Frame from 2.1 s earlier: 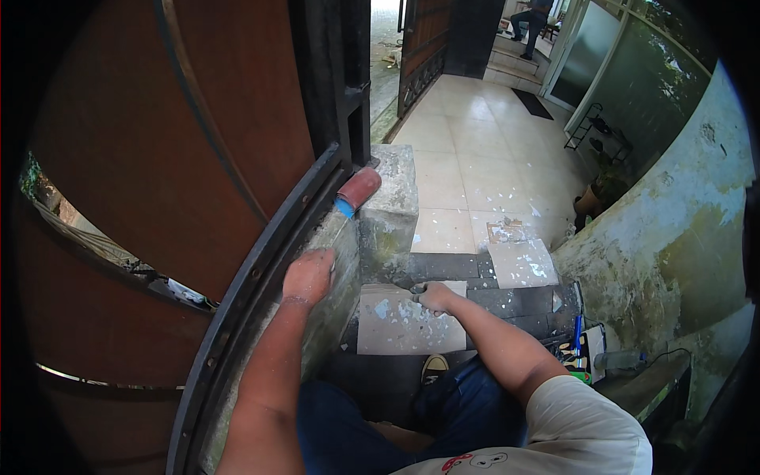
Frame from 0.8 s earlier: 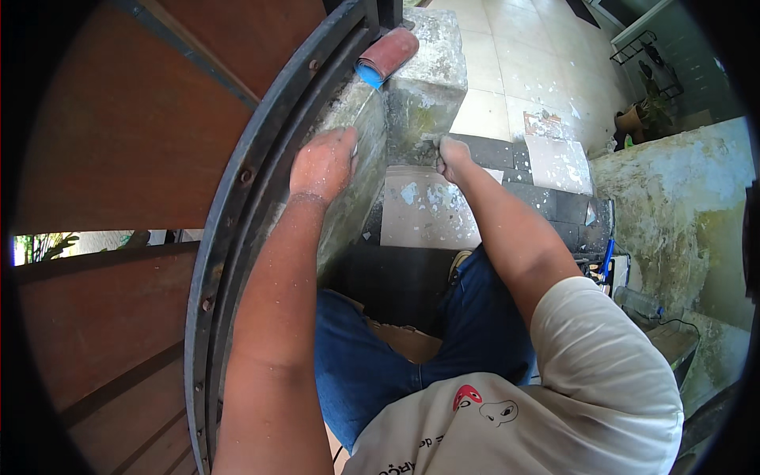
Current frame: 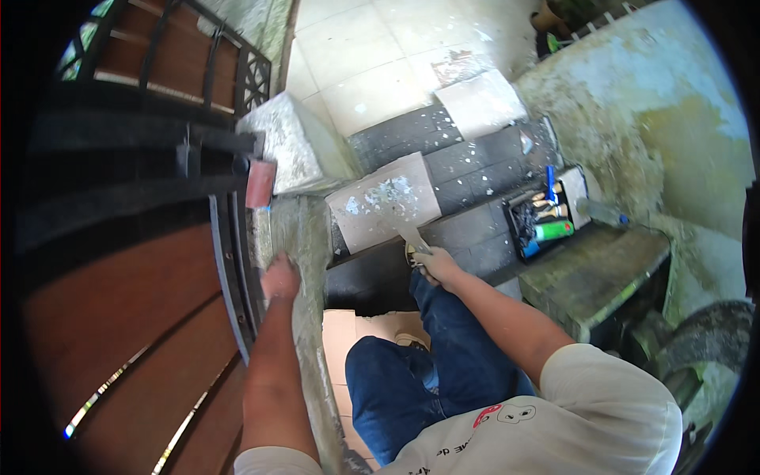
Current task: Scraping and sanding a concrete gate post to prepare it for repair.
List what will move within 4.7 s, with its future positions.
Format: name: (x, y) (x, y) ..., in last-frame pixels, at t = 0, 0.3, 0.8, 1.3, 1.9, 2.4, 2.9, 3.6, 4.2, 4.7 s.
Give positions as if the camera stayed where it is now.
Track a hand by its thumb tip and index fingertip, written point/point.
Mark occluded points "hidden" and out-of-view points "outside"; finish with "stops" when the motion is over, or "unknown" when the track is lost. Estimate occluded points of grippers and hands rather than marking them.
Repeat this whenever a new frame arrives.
metal paint scraper: (417, 243) (478, 294) (520, 351) (531, 412) (539, 403) (486, 360) (489, 355) (499, 353) (458, 286) (375, 278)
flattened cardboard box with white label: hidden hidden (529, 426) (529, 426) (529, 426) (529, 426) (529, 416) outside outside (557, 316)
small folded piece of sandpaper: hidden (374, 298) (361, 314) (444, 425) (476, 461) (482, 420) hidden hidden hidden hidden
left hand: (295, 262)/(286, 260) (385, 299)/(379, 296) (378, 331)/(363, 311) (549, 403)/(527, 401) (531, 415)/(530, 399) (483, 368)/(483, 360) (483, 369)/(482, 364) (493, 360)/(493, 352) (443, 303)/(434, 281) (388, 302)/(367, 300)
right hand: (414, 253)/(417, 260) (471, 305)/(471, 314) (504, 373)/(491, 377) (538, 422)/(526, 412) (485, 458)/(476, 455) (487, 421)/(475, 421) (496, 414)/(485, 417) outside outside (542, 351)/(550, 343)

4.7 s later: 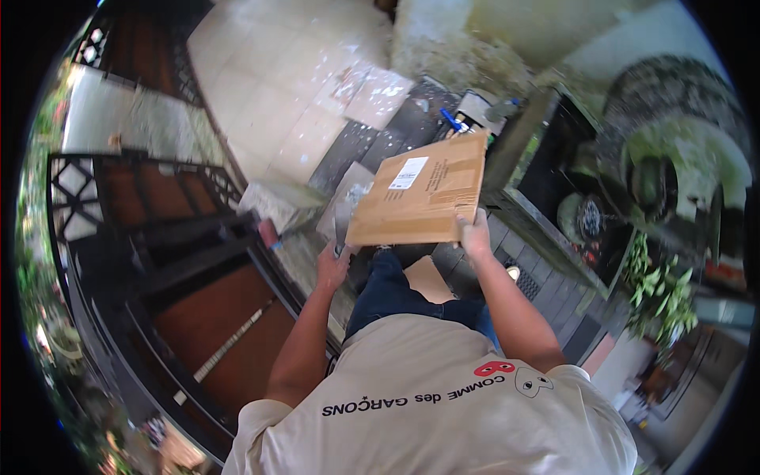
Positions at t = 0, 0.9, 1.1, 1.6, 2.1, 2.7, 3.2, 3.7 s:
metal paint scraper: (340, 236) (331, 267) (350, 278) (354, 274) (376, 244) (399, 246) (373, 227) (364, 230)
flattened cardboard box with white label: (422, 190) (416, 97) (422, 97) (375, 93) (344, 109) outside outside outside
left hand: (351, 242)/(346, 251) (343, 275)/(343, 285) (362, 276)/(372, 285) (358, 267)/(372, 270) (371, 233)/(384, 232) (397, 229)/(412, 232) (375, 215)/(387, 216) (364, 218)/(375, 215)
right hand: (459, 217)/(466, 211) (454, 105)/(454, 91) (447, 79)/(446, 73) (394, 67)/(389, 69) (329, 78)/(330, 82) outside (369, 89)/(376, 93) (341, 73)/(348, 73)

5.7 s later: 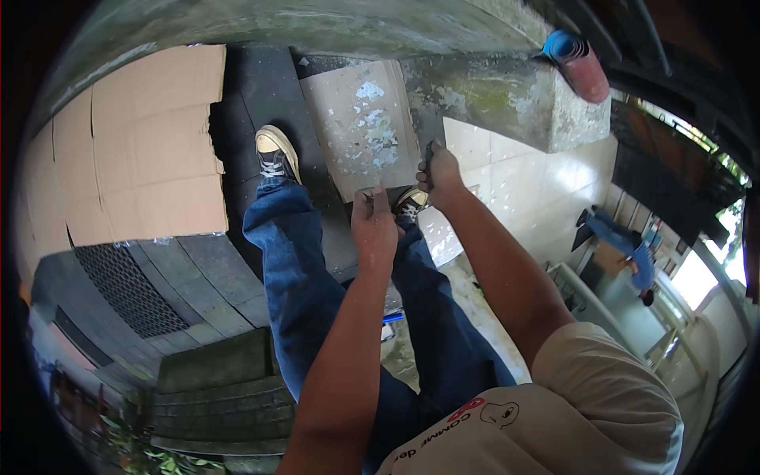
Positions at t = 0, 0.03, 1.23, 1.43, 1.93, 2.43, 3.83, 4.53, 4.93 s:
metal paint scraper: (429, 145) (432, 143) (421, 91) (421, 103) (421, 96) (436, 121) (408, 105) (402, 93) (411, 118)
small folded piece of sandpaper: (368, 196) (369, 197) hidden hidden hidden hidden (371, 211) (387, 187) (370, 179)
left hand: (379, 186)/(386, 193) (380, 189)/(387, 197) (391, 232)/(380, 229) (387, 214)/(371, 221) (349, 269)/(340, 261) (375, 277)/(361, 256) (406, 254)/(412, 240) (398, 238)/(409, 223) (394, 228)/(406, 218)
right hand: (432, 142)/(421, 154) (428, 143)/(418, 155) (406, 84)/(403, 89) (408, 100)/(399, 99) (397, 87)/(392, 88) (426, 114)/(424, 118) (410, 102)/(405, 103) (395, 95)/(395, 94) (397, 126)/(394, 126)

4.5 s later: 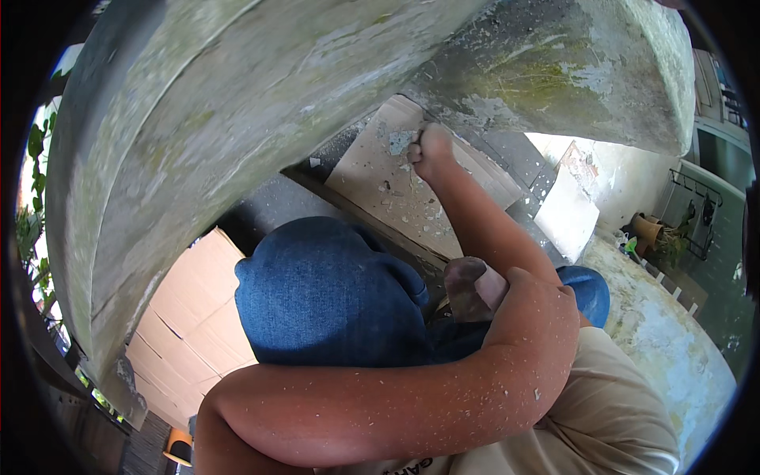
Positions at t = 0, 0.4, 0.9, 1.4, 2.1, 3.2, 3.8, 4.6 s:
metal paint scraper: (425, 123) (456, 143) (516, 164) (502, 174) (512, 234) stops
paint-flecked cardboard sheet with blue-printed flap: (410, 178) (410, 178) (410, 178) (410, 178) (410, 180) (397, 184) stops
small folded piece of sandpaper: (474, 289) (447, 295) (424, 329) (394, 198) (372, 108) hidden hidden hidden
left hand: (510, 354)/(520, 320) (504, 336)/(515, 313) (501, 361)/(499, 340) (459, 297)/(450, 271) (397, 125)/(400, 104) (399, 126)/(389, 111) (390, 116)/(377, 91) (401, 122)/(377, 100)
right hand: (423, 126)/(420, 126) (451, 160)/(449, 160) (512, 173)/(516, 167) (503, 183)/(509, 185) (502, 225)/(509, 218) (472, 192)/(465, 179) stops

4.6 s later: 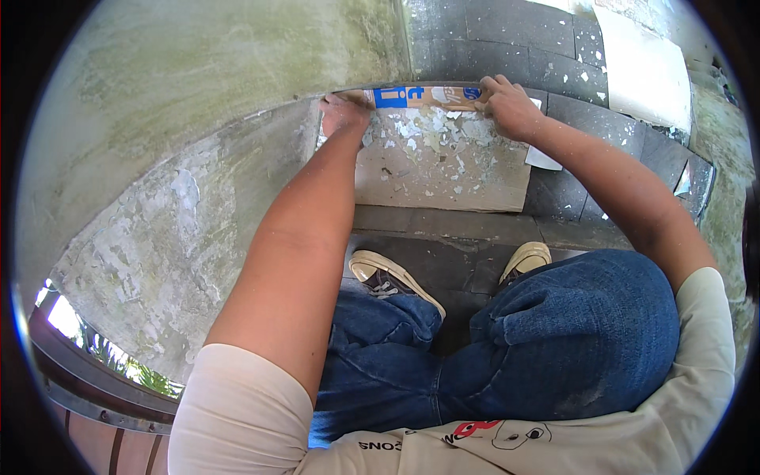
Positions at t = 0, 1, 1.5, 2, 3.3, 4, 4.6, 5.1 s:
metal paint scraper: (545, 159) (545, 159) (545, 159) (545, 159) (545, 159) (554, 164) (349, 200) hidden
paint-flecked cardboard sheet with blue-printed flap: (436, 150) (439, 147) (445, 147) (440, 147) (447, 150) (413, 164) stops
small folded piece of sandpaper: hidden hidden hidden hidden hidden (326, 141) (280, 341) (339, 364)
left hand: (367, 98)/(331, 98) (368, 86)/(328, 87) (387, 98)/(339, 98) (373, 91)/(318, 95) (411, 88)/(375, 79) (372, 114)/(351, 121) (396, 420)/(372, 371) (415, 439)/(405, 418)
right hand: (494, 115)/(486, 109) (491, 114)/(484, 108) (492, 116)/(487, 106) (490, 116)/(483, 107) (506, 121)/(505, 104) (578, 174)/(582, 153) (422, 142)/(442, 153) (341, 113)/(343, 126)

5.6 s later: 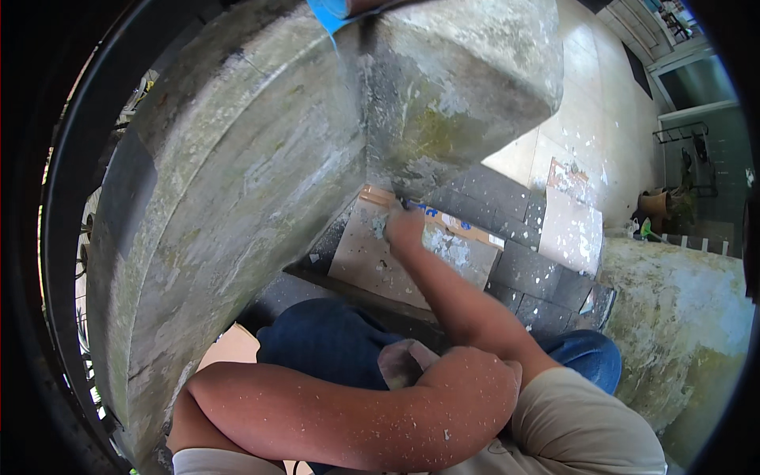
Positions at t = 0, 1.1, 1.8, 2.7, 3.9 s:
metal paint scraper: hidden (422, 180) (428, 186) (507, 216) (534, 24)
small folded piece of sandpaper: (406, 362) hidden (394, 221) (379, 145) (435, 109)
left hand: (489, 406)/(484, 385) (374, 288)/(376, 257) (365, 224)/(353, 217) (386, 136)/(383, 124) (468, 95)/(420, 85)
right hand: (391, 203)/(392, 212) (420, 176)/(423, 180) (421, 166)/(418, 169) (499, 226)/(510, 225) (538, 16)/(538, 28)

